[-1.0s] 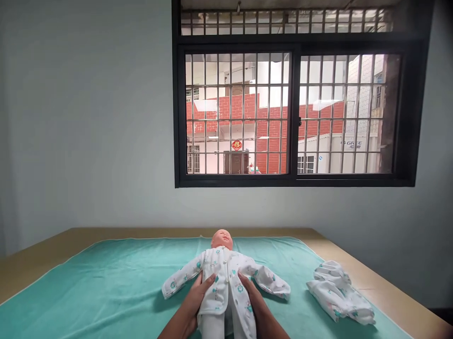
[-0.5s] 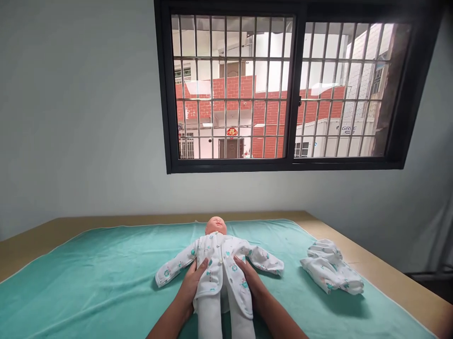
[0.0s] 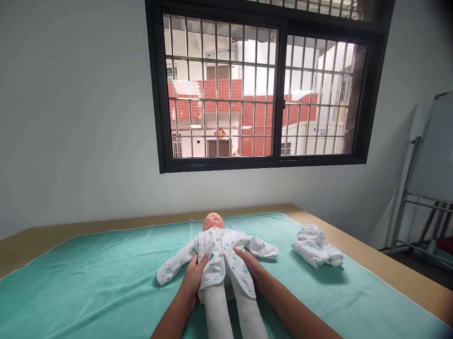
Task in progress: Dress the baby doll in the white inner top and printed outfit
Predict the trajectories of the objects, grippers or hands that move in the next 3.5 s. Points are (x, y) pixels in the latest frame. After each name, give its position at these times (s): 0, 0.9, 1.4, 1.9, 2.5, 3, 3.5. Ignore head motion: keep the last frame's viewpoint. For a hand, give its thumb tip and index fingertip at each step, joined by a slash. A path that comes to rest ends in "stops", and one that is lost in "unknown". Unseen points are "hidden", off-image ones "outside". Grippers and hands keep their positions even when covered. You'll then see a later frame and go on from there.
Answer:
printed baby pants: (316, 248) (316, 250) (302, 261) (283, 276) (278, 281) (231, 295) (230, 301)
left hand: (209, 251)/(208, 248) (196, 262)/(200, 259) (256, 293)/(246, 247) (249, 300)/(250, 301) (249, 303)/(252, 304) (213, 240)/(206, 242) outside/(227, 325)

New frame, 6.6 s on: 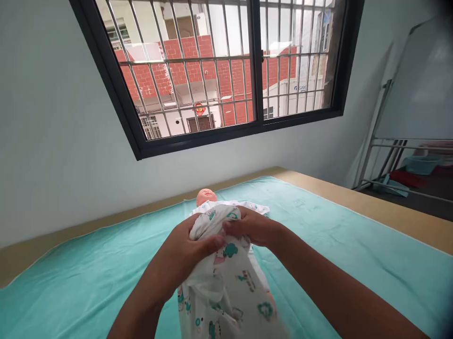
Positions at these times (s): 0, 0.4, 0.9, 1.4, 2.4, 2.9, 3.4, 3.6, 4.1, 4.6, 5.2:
printed baby pants: (223, 278) (220, 279) (237, 269) (215, 264) (211, 259) (209, 249) (195, 257) (205, 257) (203, 250) (191, 270) (268, 303)
left hand: (228, 235)/(222, 226) (205, 211)/(210, 217) (236, 247)/(232, 239) (198, 209)/(199, 210) (203, 214)/(210, 208) (207, 244)/(213, 243) (202, 237)/(191, 238) (208, 225)/(208, 214) (206, 227)/(203, 219) (182, 239)/(166, 244) unknown
right hand: (224, 227)/(212, 235) (231, 255)/(210, 252) (227, 214)/(211, 221) (210, 278)/(200, 268) (216, 211)/(206, 218) (215, 219)/(209, 222) (206, 259)/(204, 259) (210, 230)/(202, 228) (215, 221)/(218, 223) (212, 280)/(197, 260) (270, 258)/(243, 280)

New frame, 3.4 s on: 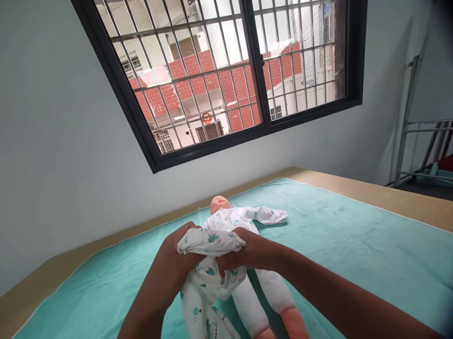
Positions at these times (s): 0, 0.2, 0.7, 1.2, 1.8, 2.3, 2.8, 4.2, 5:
printed baby pants: (209, 268) (219, 268) (216, 262) (203, 282) (277, 319) (274, 311) (289, 317) (276, 310) (245, 284)
left hand: (215, 248)/(204, 249) (219, 236)/(219, 225) (217, 238)/(214, 229) (193, 252)/(179, 256) unknown
right hand: (220, 271)/(219, 270) (222, 240)/(215, 238) (226, 231)/(229, 233) (223, 293)/(210, 272) (273, 273)/(252, 295) outside (294, 320)/(307, 337) (295, 284)/(293, 279) (293, 247)/(297, 246)

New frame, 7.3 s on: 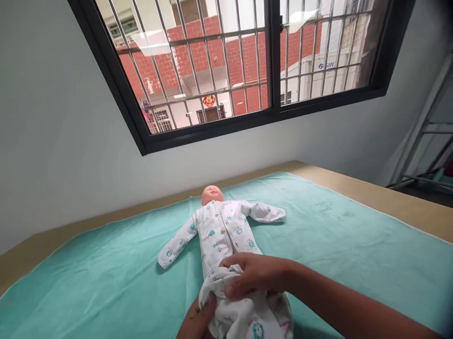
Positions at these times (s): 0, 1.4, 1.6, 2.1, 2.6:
printed baby pants: (244, 306) (238, 331) (238, 325) (239, 325) (237, 312)
right hand: (236, 304)/(226, 289) (230, 333)/(218, 303) (227, 313)/(220, 298) (237, 337)/(219, 305) (233, 300)/(220, 279)

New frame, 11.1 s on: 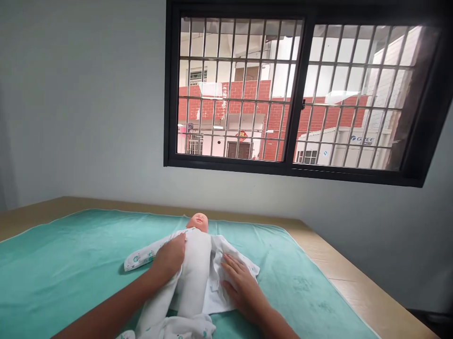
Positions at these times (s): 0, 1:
left hand: (182, 243)/(185, 239) outside
right hand: (227, 284)/(219, 266) (195, 323)/(201, 325)

